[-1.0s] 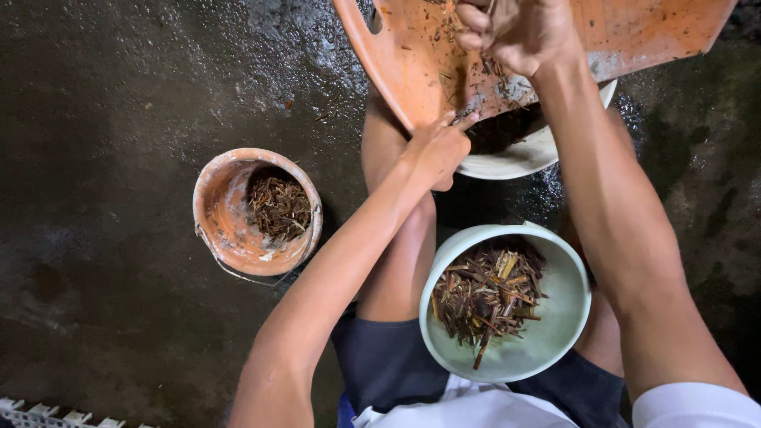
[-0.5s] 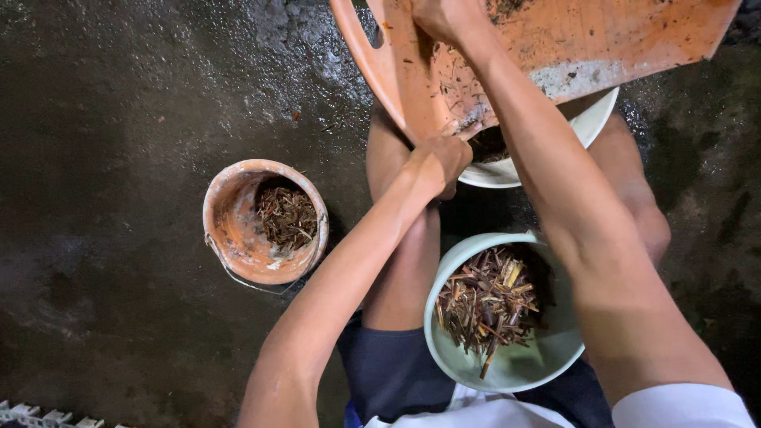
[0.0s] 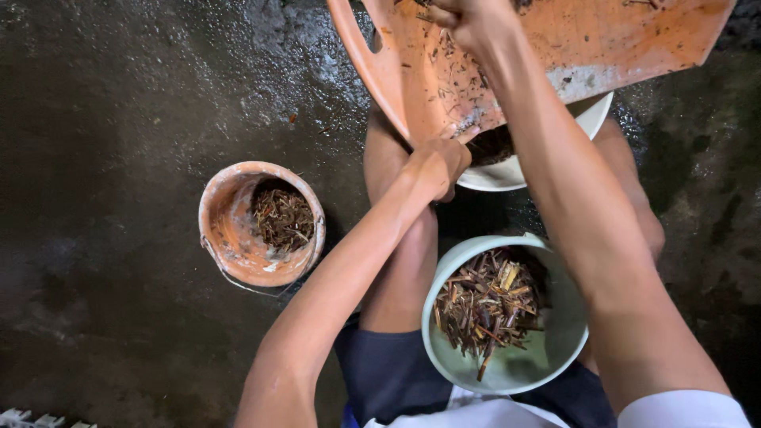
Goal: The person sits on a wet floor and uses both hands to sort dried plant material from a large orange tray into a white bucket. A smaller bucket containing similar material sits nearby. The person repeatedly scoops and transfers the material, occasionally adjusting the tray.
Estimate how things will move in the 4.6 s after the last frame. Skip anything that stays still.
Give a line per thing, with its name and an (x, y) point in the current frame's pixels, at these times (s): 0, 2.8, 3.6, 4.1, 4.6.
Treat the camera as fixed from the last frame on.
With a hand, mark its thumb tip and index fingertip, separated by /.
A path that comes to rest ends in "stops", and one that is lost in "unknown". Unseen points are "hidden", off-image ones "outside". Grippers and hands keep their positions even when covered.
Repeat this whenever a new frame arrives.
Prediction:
large orange plastic tray: (529, 42) (503, 68) (496, 71) (496, 67) (497, 62)

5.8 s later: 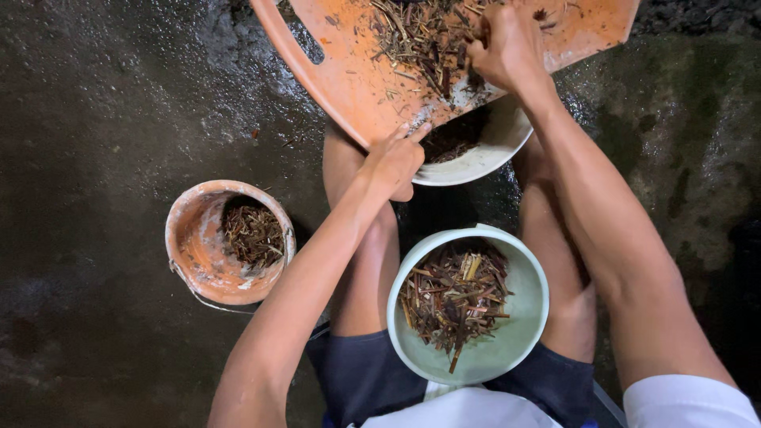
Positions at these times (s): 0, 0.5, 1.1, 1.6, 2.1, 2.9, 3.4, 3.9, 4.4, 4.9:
handful of dried twigs: (482, 30) (572, 22) (476, 38) (498, 46) (513, 174) hidden hidden hidden hidden hidden
handful of dried twigs: hidden hidden hidden hidden hidden (446, 73) (497, 84) (450, 303) hidden hidden
handful of dried twigs: hidden hidden hidden hidden hidden hidden hidden hidden (413, 46) (520, 25)
left hand: (397, 177)/(407, 165) (397, 177)/(410, 155) (401, 177)/(411, 162) (398, 178)/(406, 167) (401, 178)/(409, 171) (414, 158)/(415, 160) (404, 175)/(415, 159) stops
right hand: (478, 44)/(489, 37) outside/(581, 1) (466, 47)/(474, 53) (462, 49)/(478, 69) (501, 203)/(484, 192) (441, 80)/(444, 78) (503, 60)/(502, 57) (489, 327)/(463, 300) (409, 51)/(413, 31) outside

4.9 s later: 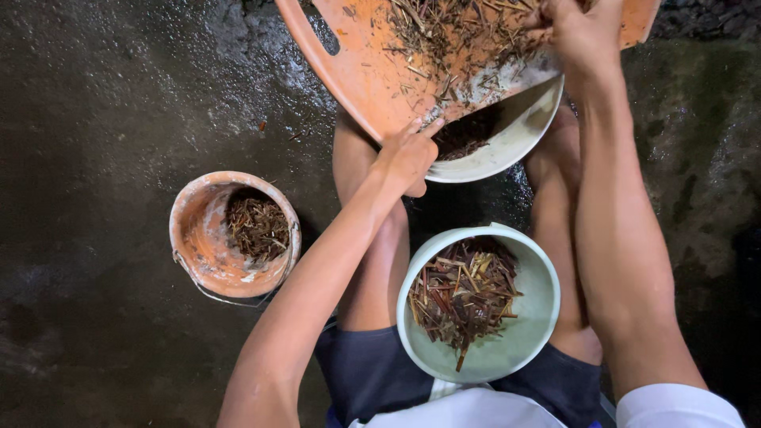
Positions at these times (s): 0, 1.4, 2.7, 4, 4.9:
large orange plastic tray: (454, 44) (459, 39) (455, 47) (458, 47) (446, 20)
handful of dried twigs: (537, 24) (479, 32) (463, 292) hidden hidden
left hand: (411, 172)/(422, 155) (411, 175)/(419, 168) (411, 174)/(424, 162) (411, 171)/(421, 163) (429, 100)/(427, 38)
right hand: outside (475, 5)/(481, 8) (477, 312)/(448, 275) (502, 108)/(471, 100) (507, 78)/(514, 51)

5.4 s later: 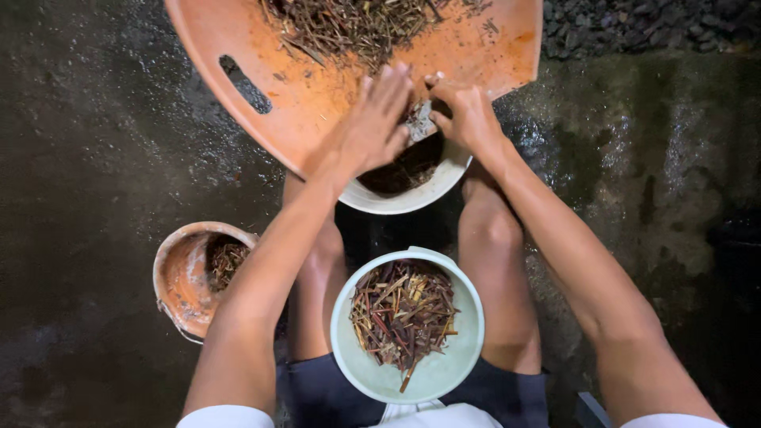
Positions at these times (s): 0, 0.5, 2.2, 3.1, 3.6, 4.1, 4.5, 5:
large orange plastic tray: (357, 59) (354, 71) (380, 76) (393, 90) stops
handful of reddish-brown stalks: hidden hidden hidden hidden (449, 76) (449, 76) (465, 80) (489, 72)
left hand: (405, 126)/(407, 72) (384, 125)/(381, 76) (381, 143)/(375, 107) (379, 139)/(334, 82) (385, 136)/(336, 81) (384, 139)/(341, 82) stops
right hand: (433, 113)/(436, 94) (439, 117)/(419, 87) unknown

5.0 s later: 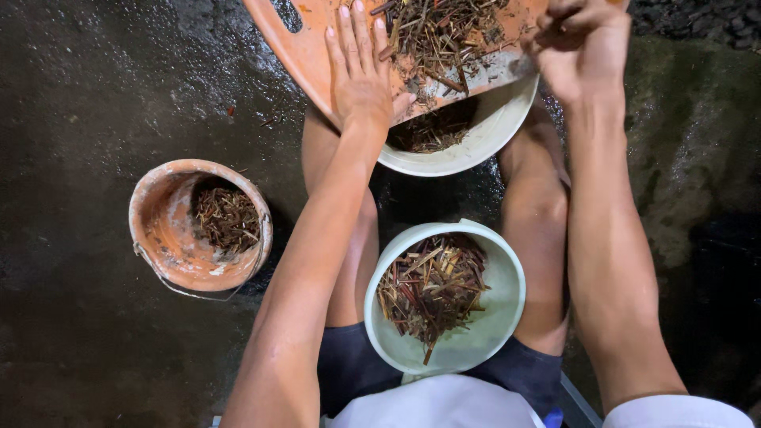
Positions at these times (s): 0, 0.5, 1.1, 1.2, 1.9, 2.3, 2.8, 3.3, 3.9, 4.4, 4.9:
large orange plastic tray: (434, 42) (441, 37) (445, 27) (445, 29) (443, 21) (444, 11) (454, 16) (461, 12) stops
handful of reddish-brown stalks: (559, 33) (473, 61) (515, 47) (530, 68) (454, 299) (454, 299) (454, 299) hidden hidden hidden hidden
handful of dried twigs: hidden hidden hidden hidden hidden (465, 56) (408, 48) outside (468, 4) (409, 6) outside
right hand: (565, 17)/(569, 7) (467, 75)/(477, 60) (496, 64)/(502, 62) (512, 74)/(514, 67) (476, 123)/(475, 103) (463, 61)/(458, 47) (407, 47)/(395, 30) outside/(415, 1) outside (396, 14)/(404, 24) outside

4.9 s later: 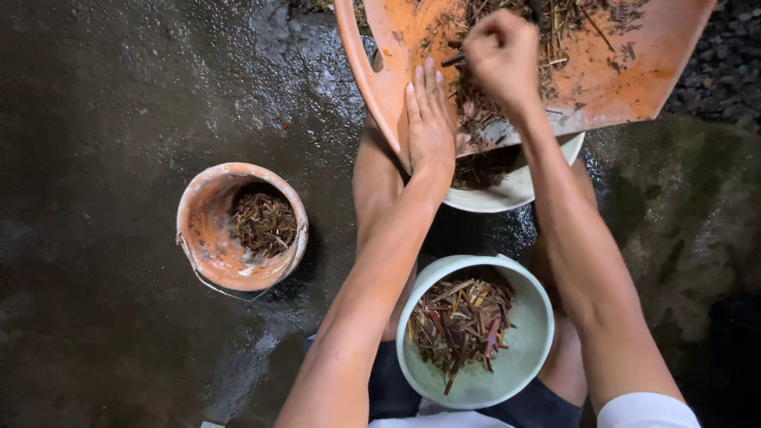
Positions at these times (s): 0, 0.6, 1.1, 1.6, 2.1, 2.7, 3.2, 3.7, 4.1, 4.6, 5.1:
handful of dried twigs: (493, 42) (528, 55) (482, 279) (470, 312) hidden hidden hidden hidden hidden hidden hidden
handful of reddish-brown stalks: hidden hidden hidden hidden (549, 47) (557, 51) (541, 71) (600, 203) (443, 309) stops
right hand: (476, 41)/(474, 32) (538, 31)/(537, 48) (485, 255)/(479, 241) (506, 66)/(500, 54) (534, 49)/(530, 53) (542, 60)/(549, 68) (527, 87)/(540, 86) (565, 217)/(573, 211) (492, 106)/(489, 94) (523, 61)/(526, 44) (476, 77)/(488, 65)

